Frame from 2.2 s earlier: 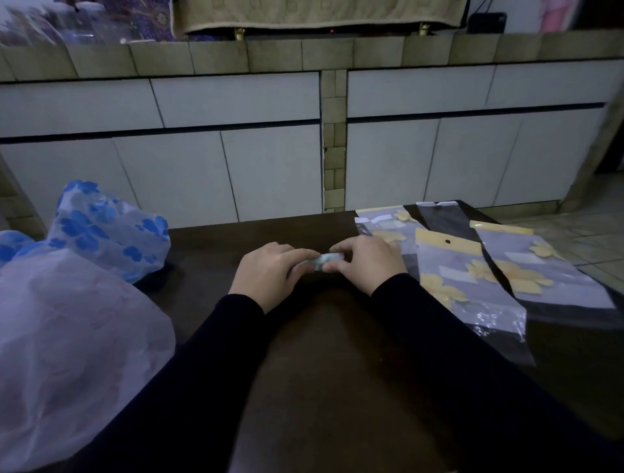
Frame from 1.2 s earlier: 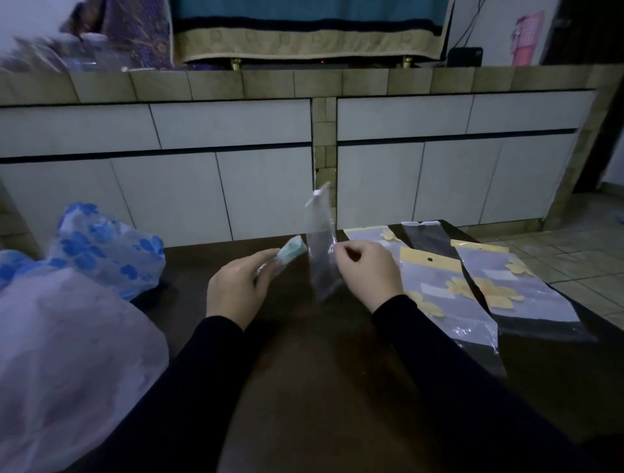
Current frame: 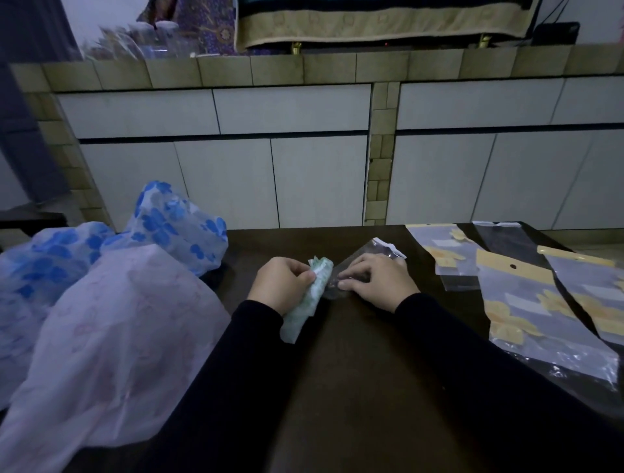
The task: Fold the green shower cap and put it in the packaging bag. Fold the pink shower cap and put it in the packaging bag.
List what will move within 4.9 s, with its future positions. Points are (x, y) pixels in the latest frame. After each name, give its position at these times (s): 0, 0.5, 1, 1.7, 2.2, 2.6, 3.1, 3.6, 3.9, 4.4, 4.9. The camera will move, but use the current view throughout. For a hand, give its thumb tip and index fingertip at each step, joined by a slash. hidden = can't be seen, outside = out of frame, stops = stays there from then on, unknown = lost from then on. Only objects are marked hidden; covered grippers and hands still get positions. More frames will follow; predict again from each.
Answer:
green shower cap: (306, 299) (306, 307) (314, 303) (328, 282) (336, 282) (341, 281) (342, 271) (332, 243) (326, 231) (350, 241) (350, 241)
small clear packaging bag: (357, 263) (351, 264) (364, 263) (369, 271) (356, 279) (357, 280) (355, 271) (345, 242) (339, 228) (350, 247) (350, 247)
pink shower cap: (119, 346) (119, 346) (119, 346) (119, 346) (119, 346) (119, 346) (119, 346) (119, 346) (119, 346) (119, 346) (73, 377)
left hand: (313, 270)/(314, 270) (318, 280)/(319, 278) (321, 292)/(327, 282) (306, 269)/(305, 271) (295, 270)/(292, 272) (317, 270)/(325, 281) (291, 274)/(276, 259) (291, 280)/(271, 272) (292, 280)/(273, 274) (296, 271)/(287, 273) (185, 326)/(174, 290)
right hand: (337, 276)/(337, 273) (342, 271)/(335, 265) (345, 280)/(339, 268) (343, 276)/(342, 262) (350, 277)/(345, 260) (347, 276)/(342, 261) (346, 267)/(346, 250) (332, 242)/(332, 229) (332, 235)/(328, 228) (296, 254)/(291, 237) (218, 385)/(216, 327)

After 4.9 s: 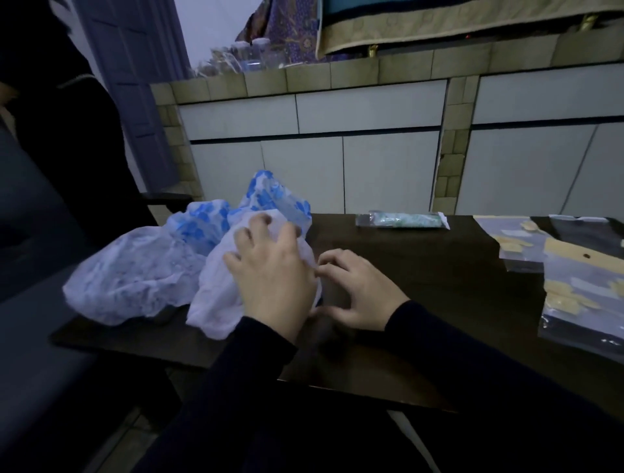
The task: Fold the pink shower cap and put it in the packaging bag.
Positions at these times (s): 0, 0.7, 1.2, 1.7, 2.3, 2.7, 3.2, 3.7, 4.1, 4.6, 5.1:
pink shower cap: (244, 275) (341, 261) (381, 260) (396, 240) (377, 246) (389, 251) (387, 268) (378, 274) (375, 264) (380, 278) (384, 284)
left hand: (297, 262)/(291, 237) (344, 185)/(337, 201) (345, 209)/(326, 221) (362, 194)/(371, 204) (345, 201)/(344, 198) (363, 191)/(353, 194) (368, 258)/(359, 259) (349, 237)/(352, 237) (328, 207)/(333, 211) (332, 241)/(332, 238) (373, 218)/(372, 200)
right hand: (314, 308)/(312, 270) (376, 207)/(372, 216) (403, 251)/(391, 252) (429, 235)/(417, 239) (429, 193)/(427, 160) (403, 195)/(404, 192) (428, 220)/(430, 211) (394, 228)/(390, 210) (418, 204)/(412, 208) (412, 214)/(416, 218) (384, 237)/(386, 239)

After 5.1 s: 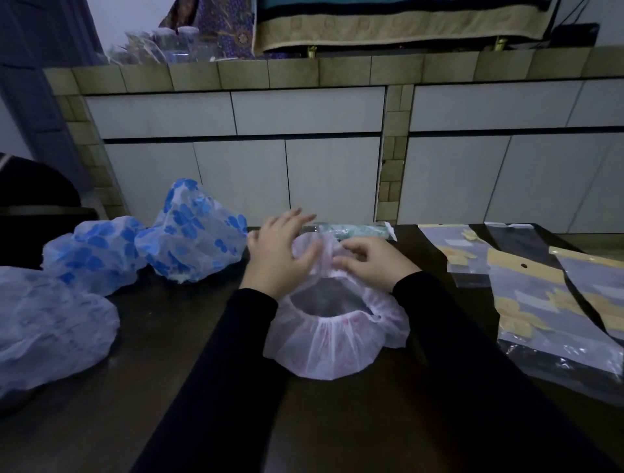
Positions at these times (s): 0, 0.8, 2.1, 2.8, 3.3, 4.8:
pink shower cap: (333, 310) (323, 297) (328, 315) (335, 317) (347, 327) (356, 320)
left hand: (317, 238)/(315, 216) (261, 230)/(264, 244) (302, 231)/(301, 241) (296, 227)/(299, 224) (307, 258)/(302, 254) (335, 255)/(325, 255)
right hand: (330, 258)/(333, 263) (363, 244)/(362, 241) (348, 242)/(349, 250) (362, 225)/(364, 216) (349, 297)/(356, 264) (367, 248)/(366, 239)

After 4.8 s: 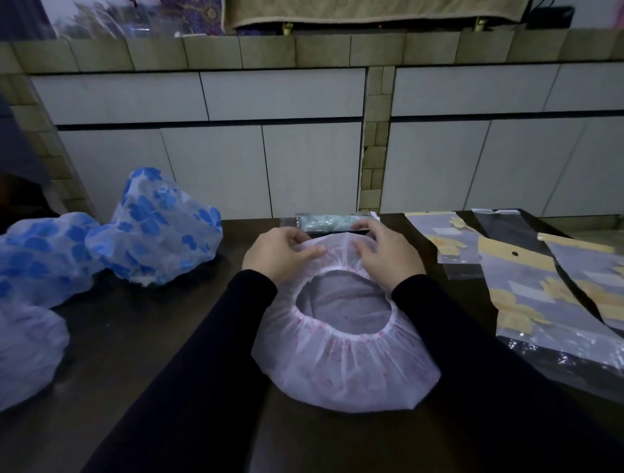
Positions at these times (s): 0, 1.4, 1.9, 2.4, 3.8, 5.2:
pink shower cap: (343, 320) (341, 313) (339, 336) (348, 344) (349, 316) (337, 291)
left hand: (319, 250)/(307, 250) (345, 306)/(303, 270) (328, 273)/(296, 274) (326, 251)/(320, 262) (339, 332)/(312, 286) (284, 275)/(271, 295)
right hand: (353, 241)/(352, 231) (350, 352)/(360, 286) (397, 300)/(392, 274) (392, 263)/(395, 269) (359, 335)/(370, 290) (389, 275)/(411, 297)

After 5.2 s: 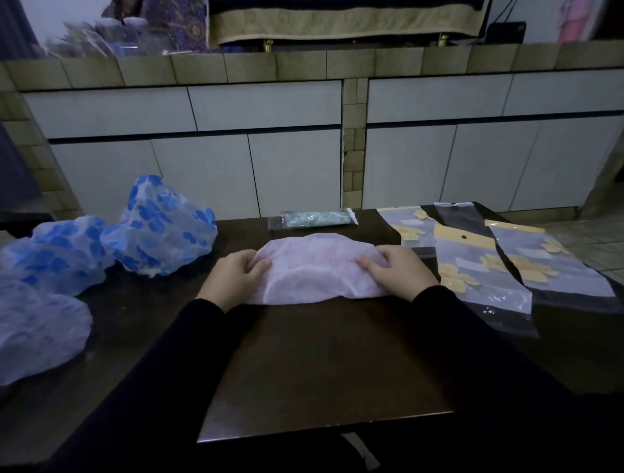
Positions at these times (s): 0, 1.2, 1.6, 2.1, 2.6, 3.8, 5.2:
pink shower cap: (316, 270) (308, 271) (309, 273) (309, 278) (327, 274) (331, 268) (317, 263)
left hand: (271, 259)/(262, 277) (301, 269)/(295, 246) (298, 273)/(284, 251) (288, 263)/(283, 262) (336, 321)/(328, 305) (331, 302)/(331, 300) (314, 290)/(313, 294)
right hand: (357, 255)/(376, 273) (307, 268)/(309, 247) (324, 261)/(325, 245) (332, 246)/(333, 238) (334, 267)/(330, 261) (350, 292)/(353, 304) (345, 275)/(342, 277)

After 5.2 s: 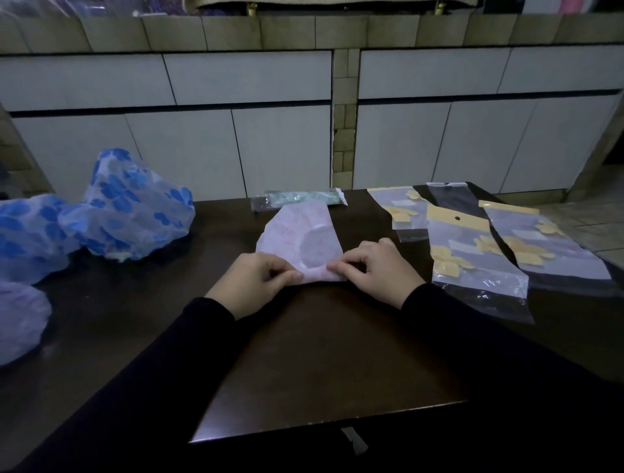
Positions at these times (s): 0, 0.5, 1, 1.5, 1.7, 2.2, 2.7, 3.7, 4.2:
pink shower cap: (302, 246) (302, 242) (300, 241) (301, 238) (302, 239) (305, 238) (307, 241) (304, 236) (309, 233)
left hand: (299, 275)/(298, 279) (290, 261)/(289, 266) (295, 279)/(290, 271) (284, 266)/(281, 267) (278, 259)/(277, 266) (280, 252)/(282, 255) (293, 270)/(294, 259) (277, 243)/(278, 235) (298, 257)/(293, 251)
right hand: (332, 259)/(329, 261) (332, 249)/(326, 254) (318, 271)/(317, 257) (322, 255)/(321, 252) (330, 244)/(329, 254) (330, 242)/(325, 237) (315, 262)/(322, 252) (322, 235)/(324, 228) (314, 249)/(319, 243)

